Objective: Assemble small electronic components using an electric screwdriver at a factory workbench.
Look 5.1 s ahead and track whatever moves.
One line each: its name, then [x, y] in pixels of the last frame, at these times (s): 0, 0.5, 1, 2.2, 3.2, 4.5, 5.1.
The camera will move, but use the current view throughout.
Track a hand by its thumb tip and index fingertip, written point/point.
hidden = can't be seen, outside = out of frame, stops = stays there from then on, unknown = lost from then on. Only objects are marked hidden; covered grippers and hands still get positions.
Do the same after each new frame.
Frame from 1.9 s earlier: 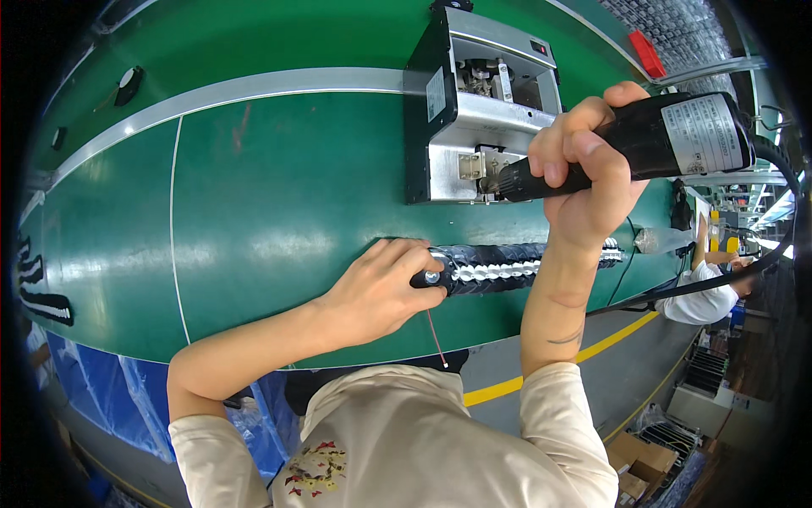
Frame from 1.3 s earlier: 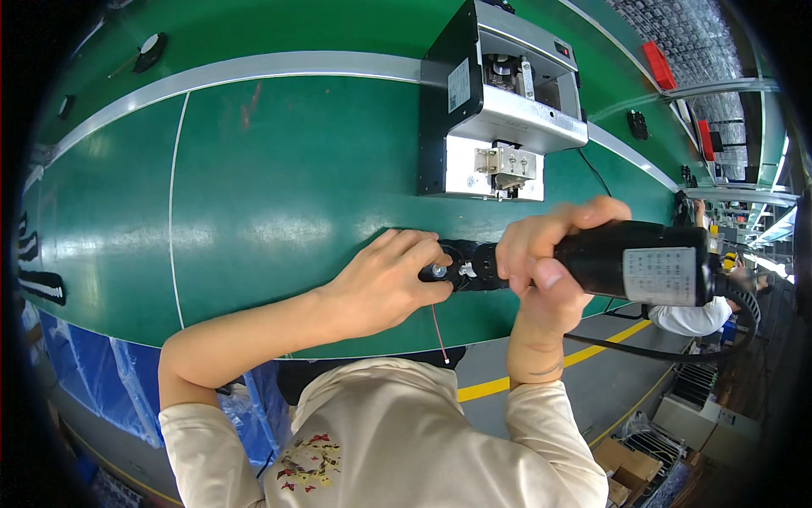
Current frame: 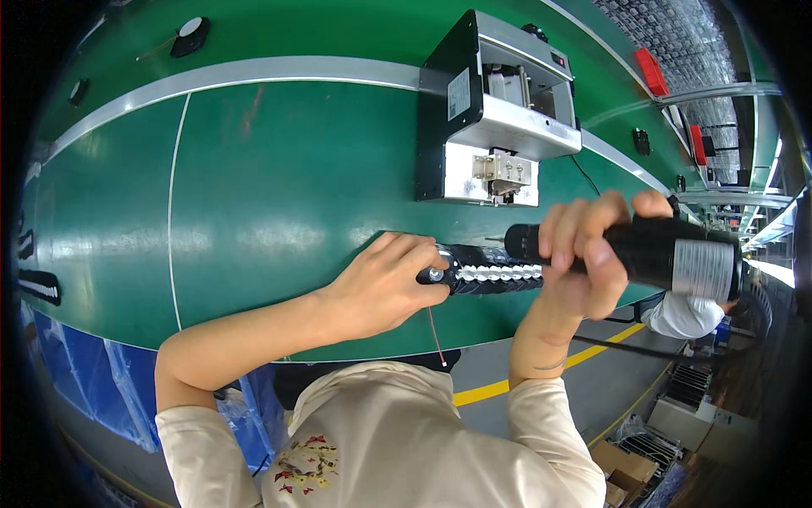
black electric screwdriver: [622, 251] [640, 164] [592, 297] [589, 251] [666, 123] [667, 281] [638, 259]
black component with red wire: [435, 268] [439, 269] [435, 271] [370, 255] [417, 25] stops
black component with red wire: [190, 36] [190, 36] [190, 36] [190, 36] [338, 8] [435, 260] [487, 276]
left hand: [426, 300]/[438, 293] [423, 298]/[436, 295] [423, 302]/[441, 293] [337, 257]/[372, 217] [344, 26]/[335, 8] [362, 276]/[375, 262] [426, 301]/[455, 294]
right hand: [596, 240]/[648, 183] [606, 151]/[636, 105] [548, 299]/[597, 242] [576, 238]/[620, 207] [701, 116]/[712, 99] [660, 295]/[695, 227] [598, 274]/[636, 208]

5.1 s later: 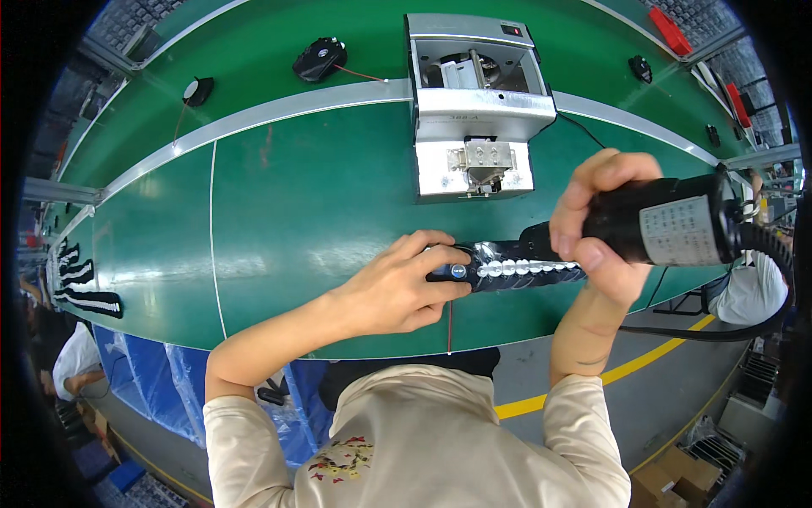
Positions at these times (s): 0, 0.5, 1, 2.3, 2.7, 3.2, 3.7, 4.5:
black electric screwdriver: [628, 226] [639, 136] [593, 120] [619, 179] [594, 149] [591, 139] [592, 111] [709, 146]
black component with red wire: [454, 265] [449, 266] [434, 264] stops
right hand: [578, 251]/[612, 162] [639, 123]/[628, 40] [559, 109]/[561, 56] [610, 161]/[643, 68] [558, 135]/[584, 66] [572, 131]/[578, 53] [561, 108]/[575, 45] unknown

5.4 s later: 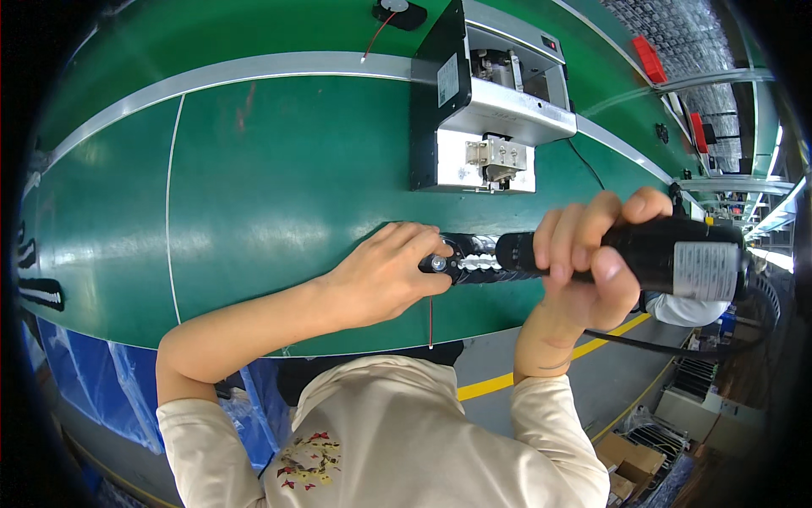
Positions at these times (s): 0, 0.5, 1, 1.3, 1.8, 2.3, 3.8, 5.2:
black electric screwdriver: [622, 255] [588, 279] [647, 273] [706, 116] [687, 175] [638, 132] [664, 289] [650, 191]
black component with red wire: [438, 259] [439, 259] [437, 259] [437, 257] [431, 258] [434, 258] [426, 266] outside
black component with red wire: [400, 13] [400, 13] [400, 13] [400, 13] [400, 13] [400, 13] [400, 13] [559, 85]
left hand: [429, 289]/[441, 282] [428, 289]/[439, 284] [431, 291]/[440, 283] [424, 288]/[440, 281] [421, 290]/[439, 283] [434, 288]/[434, 282] [409, 295]/[444, 273] [246, 25]/outside
right hand: [605, 256]/[637, 192] [558, 287]/[591, 233] [650, 285]/[683, 219] [736, 114]/[737, 91] [700, 168]/[708, 107] [598, 121]/[611, 74] [661, 345]/[698, 231] [562, 95]/[571, 71]

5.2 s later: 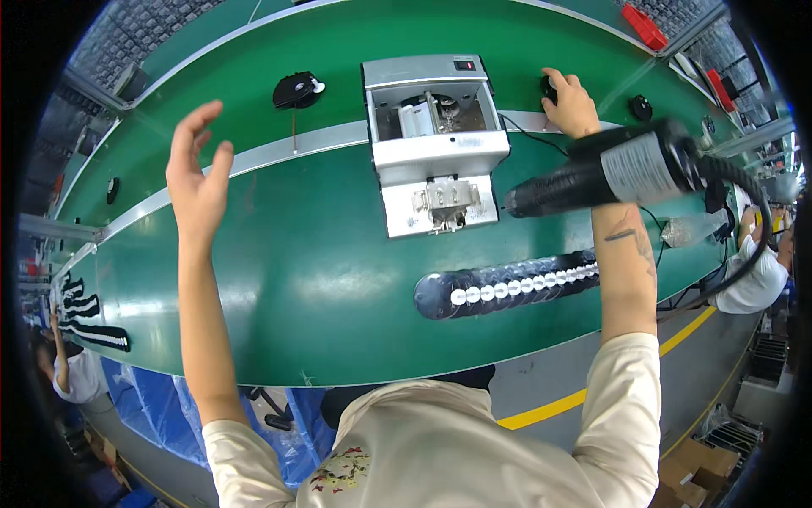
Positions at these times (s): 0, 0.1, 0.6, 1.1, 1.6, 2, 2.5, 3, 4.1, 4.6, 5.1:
black electric screwdriver: [606, 171] [606, 171] [606, 171] [606, 171] [606, 171] [606, 171] [606, 171] [590, 201] [605, 178] [540, 134] [512, 267]
black component with red wire: [549, 89] [553, 93] [590, 84] [501, 369] [399, 358] [319, 313] [317, 296] [423, 299] [423, 292] stops
left hand: [221, 145]/[216, 107] [214, 187]/[206, 147] [307, 304]/[309, 283] [483, 395]/[476, 317] [358, 368]/[375, 298] [334, 317]/[319, 278] [295, 323]/[311, 307] [427, 327]/[442, 313] [415, 321]/[434, 310] stops
right hand: [549, 99]/[550, 71] [550, 106]/[560, 73] [586, 96]/[593, 82] [513, 392]/[517, 354] [424, 367]/[402, 351] [473, 345]/[564, 291] [474, 285]/[588, 150] [533, 239]/[585, 145] [593, 168]/[595, 64] [478, 142]/[494, 57] [444, 273]/[500, 189]

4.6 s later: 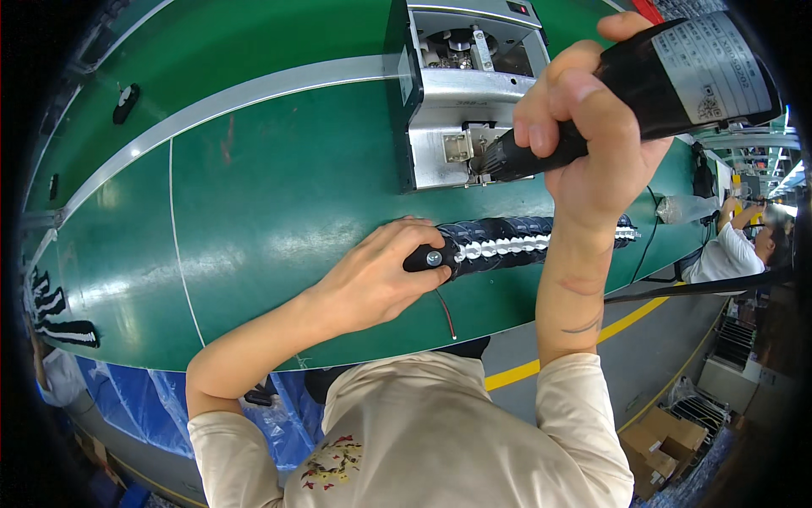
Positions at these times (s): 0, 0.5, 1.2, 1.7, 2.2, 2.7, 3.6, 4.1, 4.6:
black electric screwdriver: [628, 99] [593, 235] [581, 267] [627, 122] [588, 286] [572, 325] [666, 228] [663, 205] [675, 211]
black component with red wire: [430, 254] [425, 253] [423, 255] [425, 254] [425, 254] [424, 255] outside stops
black component with red wire: [126, 103] [126, 103] [126, 103] [126, 103] [126, 103] [126, 103] [126, 103] [283, 4] [211, 39]
left hand: [427, 284]/[444, 275] [429, 285]/[445, 274] [428, 284]/[445, 272] [428, 284]/[446, 272] [432, 285]/[444, 274] [424, 287]/[444, 275] [262, 80]/[252, 41] [256, 40]/[243, 34] [176, 53]/[185, 54]
right hand: [587, 90]/[605, 10] [534, 238]/[597, 147] [502, 273]/[558, 193] [599, 108]/[630, 37] [543, 311]/[608, 228] [477, 328]/[539, 288] [639, 241]/[671, 166] [614, 208]/[646, 146] [626, 214]/[657, 157]

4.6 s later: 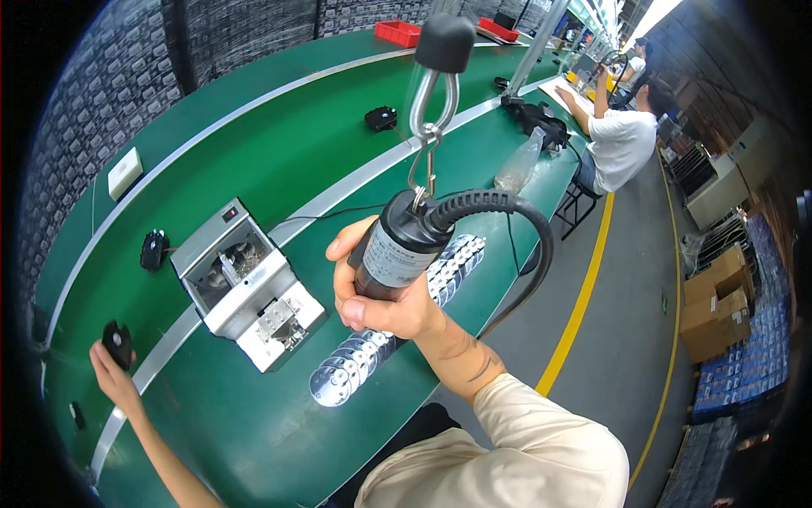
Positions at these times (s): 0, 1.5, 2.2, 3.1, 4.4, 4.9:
black electric screwdriver: [396, 251] [343, 315] [260, 286] [300, 369] [304, 388] [318, 417]
black component with red wire: [117, 343] [318, 388] [312, 393] stops
left hand: [103, 343]/[108, 340] [339, 413]/[339, 393] [334, 411]/[333, 399] [330, 412]/[333, 400] [338, 408]/[338, 397] [337, 413]/[338, 398]
right hand: [343, 306]/[334, 245] [336, 337]/[305, 261] [247, 294]/[216, 229] [287, 391]/[281, 342] [304, 397]/[277, 338] [311, 433]/[305, 394]

